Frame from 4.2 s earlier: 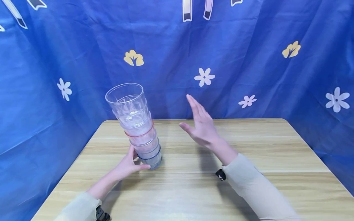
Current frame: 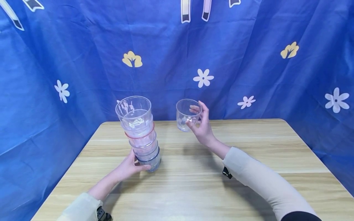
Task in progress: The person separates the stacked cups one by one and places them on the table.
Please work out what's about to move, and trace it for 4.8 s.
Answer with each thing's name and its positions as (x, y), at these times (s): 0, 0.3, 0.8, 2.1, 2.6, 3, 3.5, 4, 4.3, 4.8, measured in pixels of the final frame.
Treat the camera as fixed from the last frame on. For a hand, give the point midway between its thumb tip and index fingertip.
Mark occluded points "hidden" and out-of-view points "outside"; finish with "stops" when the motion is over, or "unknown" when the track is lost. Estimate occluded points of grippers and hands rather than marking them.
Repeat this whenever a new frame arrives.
clear plastic cup: (188, 115) (190, 123) (189, 132) stops
right hand: (182, 110) (185, 120) (182, 128) (187, 121) (174, 106) (150, 107) (134, 114) (130, 115) stops

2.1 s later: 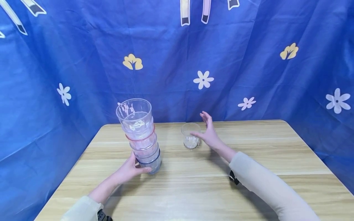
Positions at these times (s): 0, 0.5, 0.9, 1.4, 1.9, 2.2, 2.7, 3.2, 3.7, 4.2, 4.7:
clear plastic cup: (136, 116) (136, 116) (136, 116) (135, 116) (135, 115) (134, 115) (135, 115) (135, 110) (144, 97) (178, 105) (202, 113)
right hand: (187, 122) (174, 107) (150, 108) (135, 116) (131, 117) (130, 116) (130, 115) (131, 111) (140, 96) (173, 105) (195, 114)

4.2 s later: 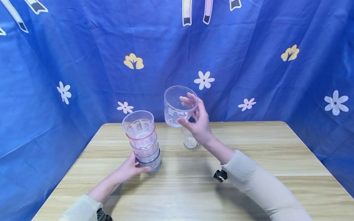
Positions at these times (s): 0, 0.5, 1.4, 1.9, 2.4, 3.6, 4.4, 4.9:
clear plastic cup: (180, 106) (203, 114) (213, 134) (211, 137) stops
right hand: (174, 105) (195, 114) (207, 134) (205, 137) (204, 136) (178, 114) (139, 121) (133, 124)

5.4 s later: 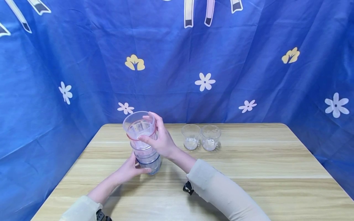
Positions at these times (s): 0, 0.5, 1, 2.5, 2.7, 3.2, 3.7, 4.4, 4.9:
pale lavender plastic cup: (140, 126) (140, 126) (139, 126) (141, 121) (144, 116) (175, 111) (213, 117) (238, 127) (236, 134)
right hand: (135, 125) (135, 125) (134, 125) (137, 120) (139, 113) (171, 108) (210, 114) (233, 124) (231, 130)

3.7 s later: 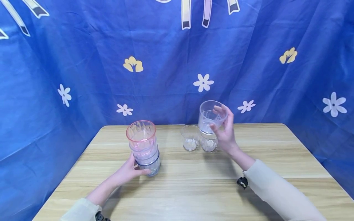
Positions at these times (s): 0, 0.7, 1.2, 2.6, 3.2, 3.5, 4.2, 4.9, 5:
pale lavender plastic cup: (212, 117) (237, 127) (235, 134) (229, 140) stops
right hand: (208, 115) (232, 124) (230, 131) (224, 136) (203, 123) (178, 122) (142, 136) (135, 135) (135, 135)

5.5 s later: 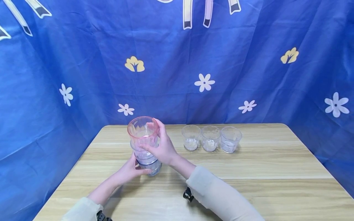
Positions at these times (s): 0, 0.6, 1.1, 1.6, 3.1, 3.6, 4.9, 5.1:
pink plastic cup: (144, 132) (152, 119) (179, 119) (196, 131) (193, 154) stops
right hand: (137, 132) (145, 120) (173, 118) (188, 130) (186, 153) (188, 152) (154, 136) (149, 140)

